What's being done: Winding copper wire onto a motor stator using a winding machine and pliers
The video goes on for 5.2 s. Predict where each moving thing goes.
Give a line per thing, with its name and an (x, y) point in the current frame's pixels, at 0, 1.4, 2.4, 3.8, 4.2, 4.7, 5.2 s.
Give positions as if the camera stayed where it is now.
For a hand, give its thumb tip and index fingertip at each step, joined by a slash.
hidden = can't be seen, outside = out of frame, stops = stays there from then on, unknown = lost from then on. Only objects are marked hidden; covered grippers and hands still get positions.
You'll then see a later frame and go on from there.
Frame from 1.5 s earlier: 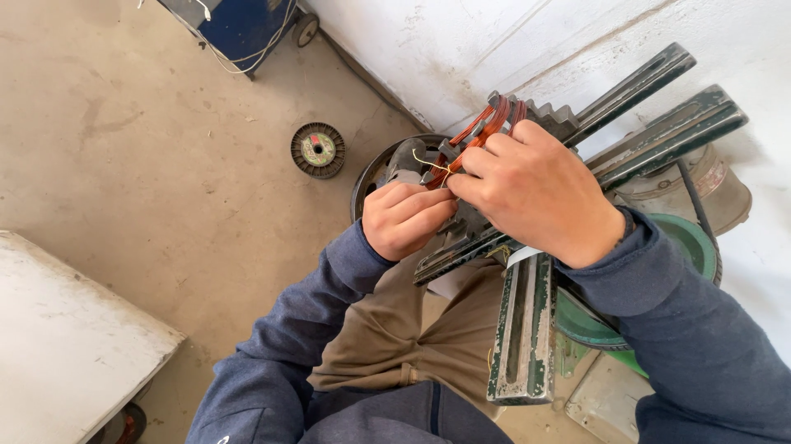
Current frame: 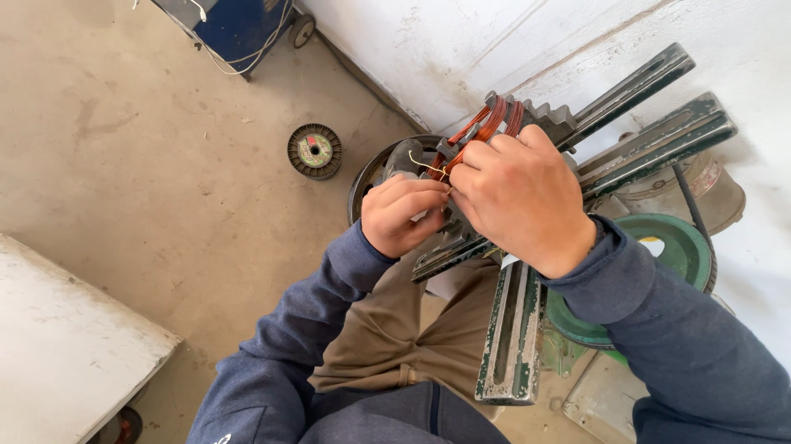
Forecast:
green metal winding frame with copper coils: (550, 185) (550, 185) (550, 185) (550, 185) (507, 210) (475, 221) (494, 232)
short yellow tie string: (445, 184) (445, 188) (445, 186) (460, 173) (438, 171) hidden hidden
yellow string piece: hidden hidden hidden hidden (489, 392) (489, 392) (498, 370)
left hand: (439, 199)/(443, 199) (433, 197)/(443, 202) (432, 196)/(442, 196) (424, 195)/(445, 190) (424, 280)/(423, 255) (381, 260)/(385, 256) (427, 302)/(429, 286)
right hand: (453, 176)/(476, 193) (454, 193)/(477, 195) (448, 189)/(473, 196) (481, 155)/(507, 161) (667, 388)/(674, 379) (535, 395)/(540, 388) (501, 383)/(504, 384)

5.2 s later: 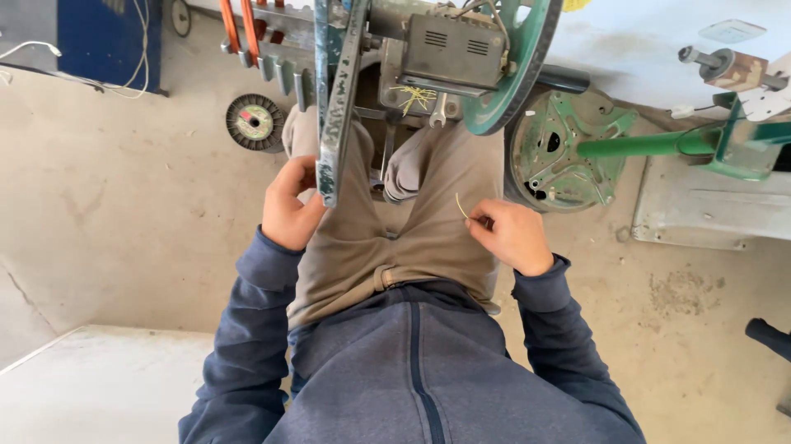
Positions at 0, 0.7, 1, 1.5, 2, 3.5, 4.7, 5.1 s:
green metal winding frame with copper coils: (331, 62) (337, 47) stops
yellow string piece: (463, 211) (402, 192) (421, 215) (422, 194) (417, 183) (403, 186) (391, 203) (394, 203)
left hand: (334, 178)/(328, 161) (392, 159)/(402, 169) (426, 178)/(424, 184) (418, 194)/(417, 194) (409, 172)/(412, 191) (396, 180)/(399, 205) (391, 201)/(392, 196) (391, 202)/(389, 199)
right hand: (468, 220)/(474, 221) (404, 213)/(408, 214) (428, 227)/(429, 232) (427, 188)/(425, 199) (434, 181)/(426, 183) (410, 188)/(405, 183) (392, 202)/(394, 200) (397, 206)/(398, 201)

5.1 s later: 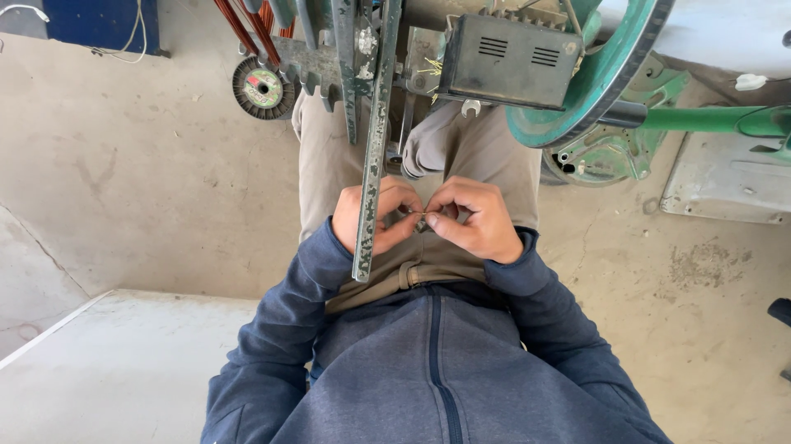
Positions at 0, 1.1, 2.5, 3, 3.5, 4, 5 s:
yellow string piece: (423, 213) (422, 204) (427, 209) (428, 210) (481, 206) (486, 210) (505, 205)
left hand: (421, 214)/(419, 211) (416, 209)/(416, 202) (426, 209)/(427, 197) (425, 235)/(422, 232) (438, 278)/(449, 274) (491, 230)/(495, 197) (435, 196)/(432, 195)
right hand: (426, 217)/(427, 212) (425, 207)/(426, 204) (427, 200)/(426, 201) (437, 190)/(432, 192) (536, 136)/(536, 146) (505, 205)/(504, 204) (547, 217)/(547, 215)

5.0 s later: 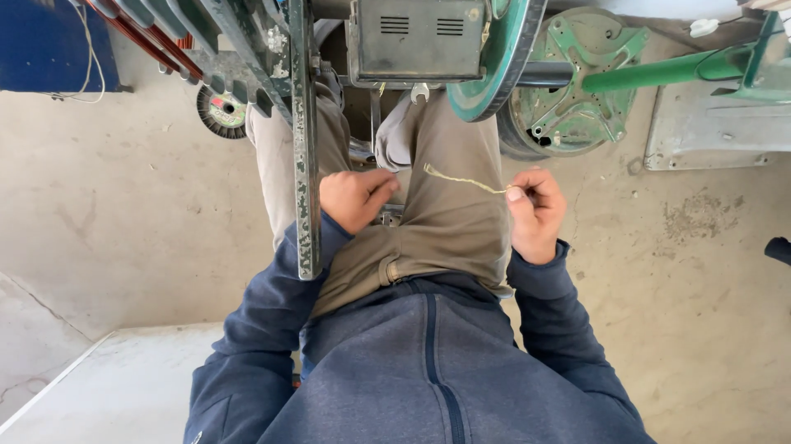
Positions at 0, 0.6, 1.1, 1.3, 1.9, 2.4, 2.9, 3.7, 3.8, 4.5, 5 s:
yellow string piece: (470, 183) (470, 201) (390, 212) (332, 227) (275, 222) (167, 121) (122, 45) (102, 58) (115, 57) (104, 57) (94, 60)
left hand: (397, 184)/(396, 184) (421, 197)/(414, 204) (348, 178)/(371, 211) (288, 198)/(319, 220) (272, 227)/(270, 200) (162, 123)/(164, 126) (80, 10)/(125, 54) outside/(129, 44) outside/(123, 33) outside/(117, 45) outside/(117, 32)
right hand: (512, 188)/(512, 186) (522, 202)/(522, 199) (414, 225)/(412, 181) (348, 227)/(347, 228) (283, 227)/(288, 226) (323, 197)/(325, 200) (316, 223)/(314, 204) (108, 60)/(179, 99) (129, 58)/(183, 94) (121, 45)/(176, 83) (140, 121)/(144, 123)

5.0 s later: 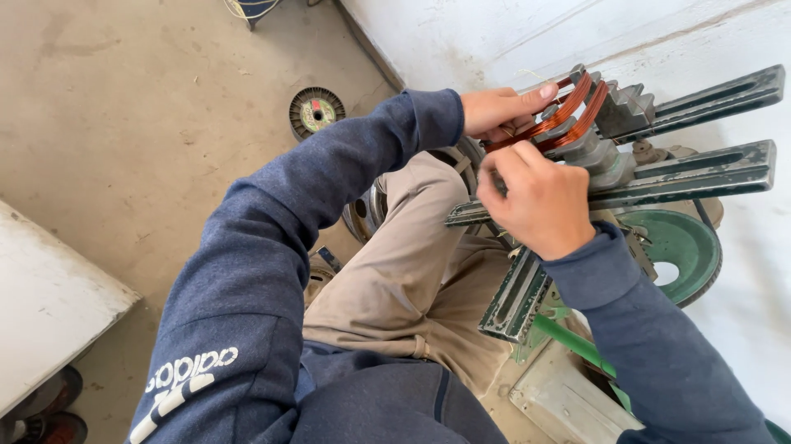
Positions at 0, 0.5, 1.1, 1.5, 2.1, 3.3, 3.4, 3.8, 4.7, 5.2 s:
yellow string piece: (508, 133) (518, 127) (515, 146) (525, 161) (508, 152) (508, 145) (509, 143) (508, 156) (510, 143) (502, 154)
left hand: (554, 85)/(508, 125) (559, 84)/(511, 128) (472, 145)/(478, 142) (507, 167)/(504, 174) (503, 156)/(503, 162) (499, 152)/(509, 152) (497, 155)/(510, 157) (500, 153)/(511, 148) (500, 153)/(500, 148) (503, 159)/(501, 163)
right hand: (489, 172)/(493, 176) (518, 137)/(515, 163) (544, 173)/(541, 196) (532, 169)/(544, 199) (525, 146)/(525, 151) (523, 143)/(530, 151) (529, 141)/(526, 136) (527, 161)/(531, 173) (519, 140)/(525, 153) (518, 142)/(524, 159)

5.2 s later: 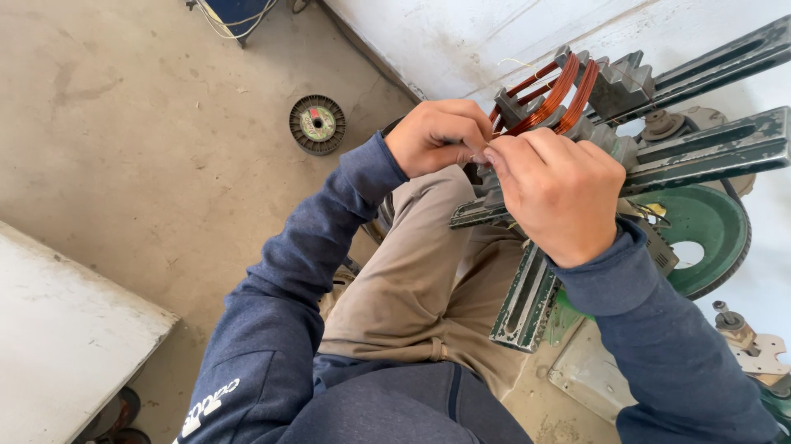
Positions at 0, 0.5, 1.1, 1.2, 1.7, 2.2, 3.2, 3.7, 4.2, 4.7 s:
yellow string piece: (483, 153) (496, 140) (498, 147) (501, 139) (513, 155) (501, 149) (497, 149) (498, 141) (508, 145) (508, 145)
thin yellow string strand: hidden hidden hidden hidden hidden hidden (558, 353) (558, 353) (542, 322) (567, 334)
left hand: (486, 157)/(484, 161) (484, 149)/(486, 148) (487, 141)/(487, 138) (480, 121)/(479, 116) (503, 161)/(504, 138) (493, 153)/(493, 158) (489, 155)/(484, 158) (469, 123)/(462, 110) (500, 330)/(502, 318) (553, 330)/(550, 319)
right hand: (498, 139)/(506, 156) (506, 140)/(521, 164) (512, 157)/(527, 185) (541, 166)/(537, 198) (522, 166)/(537, 183) (503, 150)/(513, 147) (503, 145)/(522, 163) (512, 227)/(535, 217) (548, 340)/(561, 326) (541, 327)/(546, 329)

